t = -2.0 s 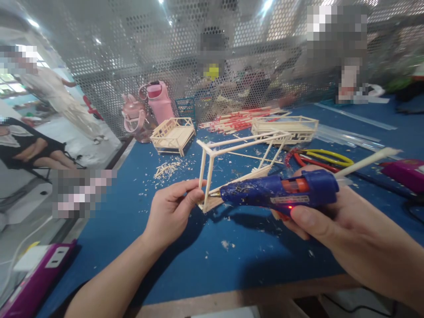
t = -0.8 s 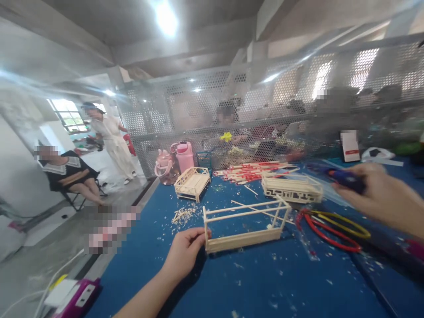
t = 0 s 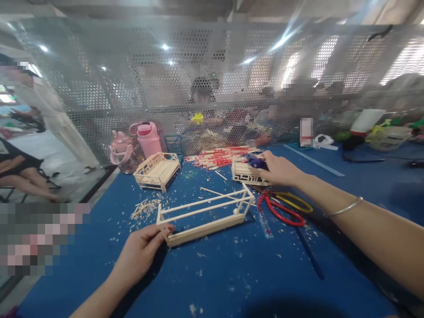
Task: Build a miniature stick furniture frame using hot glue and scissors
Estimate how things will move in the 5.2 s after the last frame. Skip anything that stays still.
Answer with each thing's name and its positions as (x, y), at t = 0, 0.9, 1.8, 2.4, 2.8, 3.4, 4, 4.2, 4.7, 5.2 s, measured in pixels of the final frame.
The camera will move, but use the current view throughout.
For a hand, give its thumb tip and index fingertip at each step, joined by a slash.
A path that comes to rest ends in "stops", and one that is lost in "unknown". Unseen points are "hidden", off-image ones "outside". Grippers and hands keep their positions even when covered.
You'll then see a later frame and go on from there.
wooden stick frame with slatted panel: (205, 217) (212, 216) (219, 216) (220, 216) (220, 217) (220, 216) (205, 213) (202, 211) (203, 213) (202, 209)
blue hot glue gun: (257, 163) (269, 170) stops
left hand: (174, 228)/(176, 232) (175, 230)/(179, 233) (176, 234)/(183, 234) (176, 235)/(183, 234) (171, 247)/(173, 245) (179, 250)/(182, 250) (169, 238)/(173, 238) (167, 236)/(170, 238) (172, 241)/(165, 239) (230, 217)/(227, 219)
right hand: (256, 168)/(260, 160) (252, 244)/(264, 254) (187, 243)/(183, 244) (187, 242)/(186, 247) (187, 242)/(187, 246) (188, 243)/(185, 246) (212, 253)/(217, 260) (257, 199)/(261, 210) (243, 217)/(238, 212) (243, 214)/(242, 208)

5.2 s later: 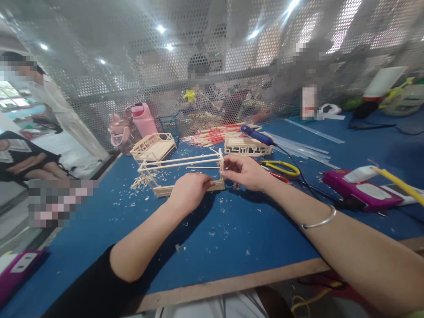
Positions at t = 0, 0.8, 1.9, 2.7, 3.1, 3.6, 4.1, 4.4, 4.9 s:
left hand: (212, 181)/(211, 185) (211, 185)/(211, 185) (182, 193)/(187, 194) (179, 194)/(180, 189) (119, 187)/(133, 185) (157, 200)/(162, 193) (162, 189)/(166, 185) stops
right hand: (220, 175)/(222, 171) (219, 174)/(221, 172) (215, 179)/(220, 176) (215, 177)/(219, 175) (213, 175)/(217, 177) (213, 171)/(217, 174) (221, 160)/(222, 161) (203, 172)/(201, 174) (166, 190)/(164, 196)

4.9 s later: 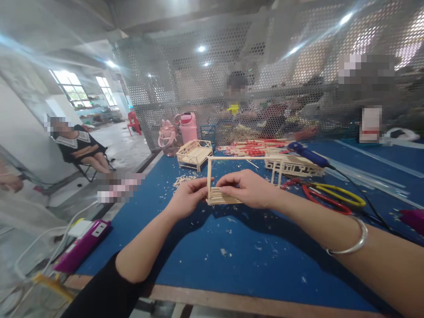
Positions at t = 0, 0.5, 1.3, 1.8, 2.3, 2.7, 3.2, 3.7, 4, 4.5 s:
wooden stick frame with slatted panel: (242, 179) (241, 180) (233, 175) (235, 177) (237, 178) (237, 177) (239, 182) stops
left hand: (217, 190)/(219, 183) (215, 188)/(215, 182) (207, 187)/(204, 185) (209, 186)/(205, 183) (206, 186)/(204, 183) (208, 190)/(206, 185) (210, 195)/(209, 187) (206, 191)/(209, 190) (206, 191)/(209, 189) (200, 189)/(198, 179)
right hand: (221, 188)/(216, 194) (240, 181)/(234, 180) (265, 192)/(269, 191) (262, 190)/(267, 188) (271, 180)/(273, 185) (271, 186)/(270, 188) (268, 189)/(269, 192) stops

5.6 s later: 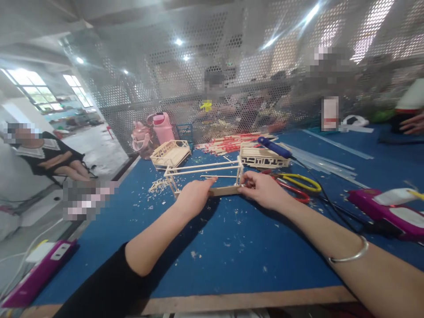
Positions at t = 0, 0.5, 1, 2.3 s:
wooden stick frame with slatted panel: (204, 178) (205, 179) (205, 197) (206, 203)
left hand: (210, 191)/(215, 178) (210, 193)/(217, 181) (218, 189)/(221, 182) (217, 216)/(212, 194)
right hand: (239, 190)/(243, 189) (256, 170)/(251, 176) (250, 176)/(258, 181) (226, 232)/(233, 231)

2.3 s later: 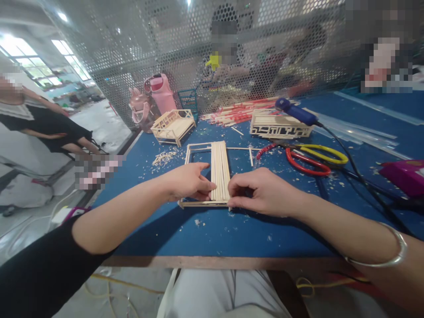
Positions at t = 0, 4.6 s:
blue hot glue gun: (296, 111) (276, 199)
left hand: (219, 188)/(215, 166) (215, 172)/(212, 150)
right hand: (228, 203)/(235, 203) (265, 206)/(244, 181)

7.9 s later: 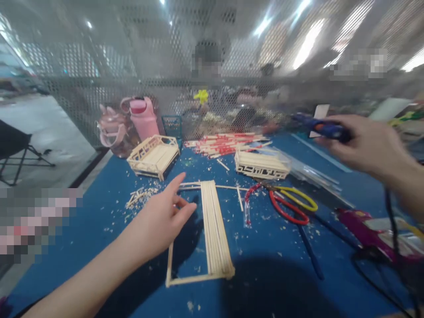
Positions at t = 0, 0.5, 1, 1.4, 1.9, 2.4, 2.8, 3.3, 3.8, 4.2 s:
wooden stick frame with slatted panel: (197, 231) (197, 232) (201, 228) (203, 226) (198, 226) (203, 219) (201, 217) (202, 222) stops
blue hot glue gun: (325, 128) (263, 150) (270, 150) (266, 152) (283, 164) stops
left hand: (195, 201)/(185, 175) (172, 203)/(167, 184) (179, 204)/(170, 187) (181, 204)/(166, 188) (176, 202)/(166, 185) (215, 266)/(210, 254) (216, 264)/(214, 258) (204, 242)/(200, 228) (220, 244)/(211, 217) (223, 246)/(217, 226)
right hand: (314, 139)/(317, 126) (271, 153)/(264, 149) (273, 154)/(271, 147) (263, 157)/(267, 148) (263, 189)/(261, 190) (239, 263)/(231, 254) (239, 260)/(236, 256) (240, 264)/(238, 267) stops

